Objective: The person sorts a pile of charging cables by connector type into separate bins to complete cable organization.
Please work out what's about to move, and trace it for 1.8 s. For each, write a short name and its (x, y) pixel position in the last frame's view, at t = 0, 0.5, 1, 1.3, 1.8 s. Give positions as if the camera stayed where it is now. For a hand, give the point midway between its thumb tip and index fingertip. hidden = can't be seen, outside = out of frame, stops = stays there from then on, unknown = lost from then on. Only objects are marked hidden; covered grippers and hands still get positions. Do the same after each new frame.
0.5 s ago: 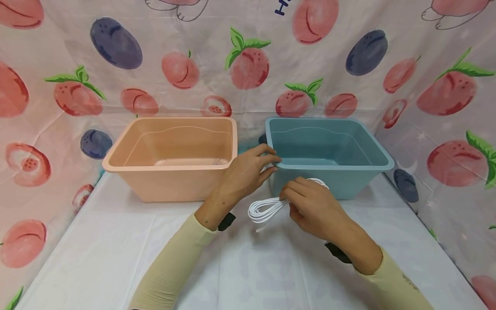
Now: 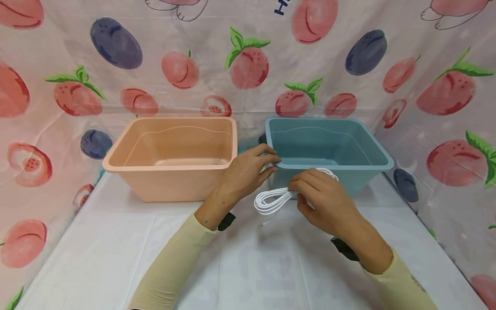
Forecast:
coiled white charging cable: (293, 192) (301, 181) (312, 167) (318, 162) hidden
right hand: (294, 193) (303, 184) (316, 167) (321, 162) unknown

